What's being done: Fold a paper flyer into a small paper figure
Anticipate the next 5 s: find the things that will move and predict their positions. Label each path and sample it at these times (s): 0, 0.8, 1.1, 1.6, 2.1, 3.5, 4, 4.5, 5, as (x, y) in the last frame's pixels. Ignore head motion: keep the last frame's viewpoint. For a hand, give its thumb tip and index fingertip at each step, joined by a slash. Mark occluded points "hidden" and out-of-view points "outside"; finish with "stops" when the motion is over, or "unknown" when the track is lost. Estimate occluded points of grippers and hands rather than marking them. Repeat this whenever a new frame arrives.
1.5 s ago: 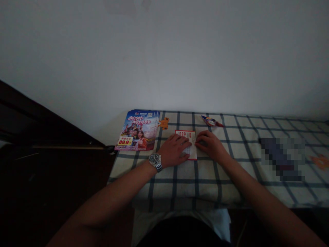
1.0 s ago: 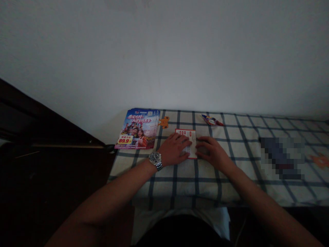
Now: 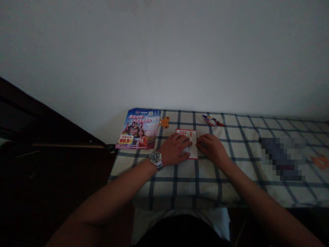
left hand: (189, 155)/(192, 144) (189, 155)/(192, 144) (189, 154)/(192, 144) (190, 155)/(192, 144) (189, 154)/(192, 144) (187, 157)/(190, 146) (187, 150)/(189, 147) (186, 140)/(188, 133) (186, 140)/(186, 132)
right hand: (198, 144)/(197, 144) (197, 130)/(196, 131) (199, 132)/(198, 134) (198, 142)/(197, 142) (199, 156)/(196, 146) (202, 151)/(200, 150) (200, 149)/(198, 148) (199, 141)/(198, 142) (196, 140)/(196, 140)

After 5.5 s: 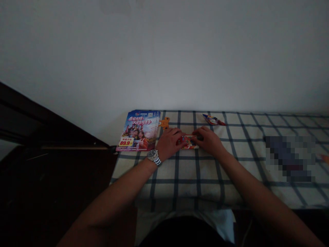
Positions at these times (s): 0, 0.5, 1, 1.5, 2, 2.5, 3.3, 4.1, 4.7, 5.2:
left hand: (187, 143)/(186, 136) (184, 142)/(184, 136) (184, 143)/(183, 137) (184, 142)/(182, 138) (183, 143)/(180, 137) (183, 142)/(179, 137) (182, 142)/(179, 137) (182, 142)/(179, 137) (183, 142)/(183, 137) (184, 145)/(188, 142)

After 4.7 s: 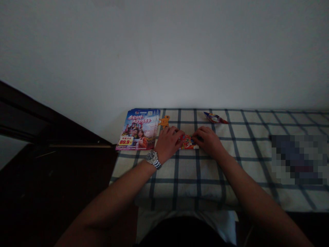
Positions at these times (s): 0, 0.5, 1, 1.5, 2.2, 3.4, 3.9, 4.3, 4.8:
left hand: (184, 141)/(184, 135) (184, 143)/(189, 141) (187, 149)/(192, 142) (187, 148)/(192, 143) (188, 145)/(192, 142) stops
right hand: (193, 138)/(193, 138) (193, 138)/(193, 139) (194, 138)/(194, 138) (197, 139)/(194, 138) (192, 145)/(193, 141) (191, 146)/(193, 141) (191, 147)/(193, 140) (192, 147)/(193, 140) (195, 145)/(192, 141)

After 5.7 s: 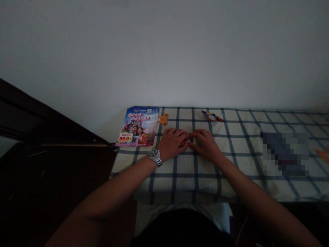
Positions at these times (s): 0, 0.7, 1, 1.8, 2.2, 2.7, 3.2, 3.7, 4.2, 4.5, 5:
right hand: (189, 144)/(190, 137) (195, 145)/(190, 138) (195, 145)/(190, 138) (197, 145)/(190, 139) (196, 144)/(189, 139) (197, 143)/(192, 139) (198, 143)/(191, 138) (196, 139)/(192, 136) (195, 137)/(194, 137) (195, 141)/(192, 139) (194, 147)/(191, 139)

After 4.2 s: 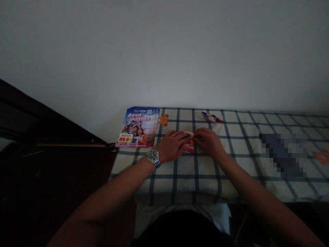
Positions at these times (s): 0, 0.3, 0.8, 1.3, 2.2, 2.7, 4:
right hand: (195, 138)/(194, 138) (195, 142)/(192, 140) (195, 148)/(191, 140) (194, 153)/(191, 139) stops

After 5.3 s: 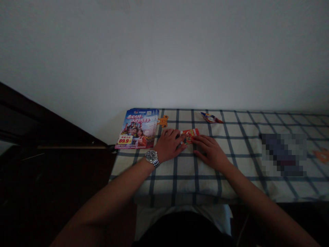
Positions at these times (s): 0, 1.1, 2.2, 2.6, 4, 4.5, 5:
left hand: (187, 146)/(187, 136) (184, 146)/(187, 141) (181, 142)/(190, 135) (178, 138)/(182, 133) (185, 147)/(185, 142) (186, 149)/(186, 146) (186, 152)/(185, 148)
right hand: (196, 152)/(192, 141) (196, 152)/(190, 143) (196, 152)/(190, 144) (196, 151)/(191, 145) (199, 145)/(195, 142) (196, 139)/(194, 138) (191, 134)/(192, 135)

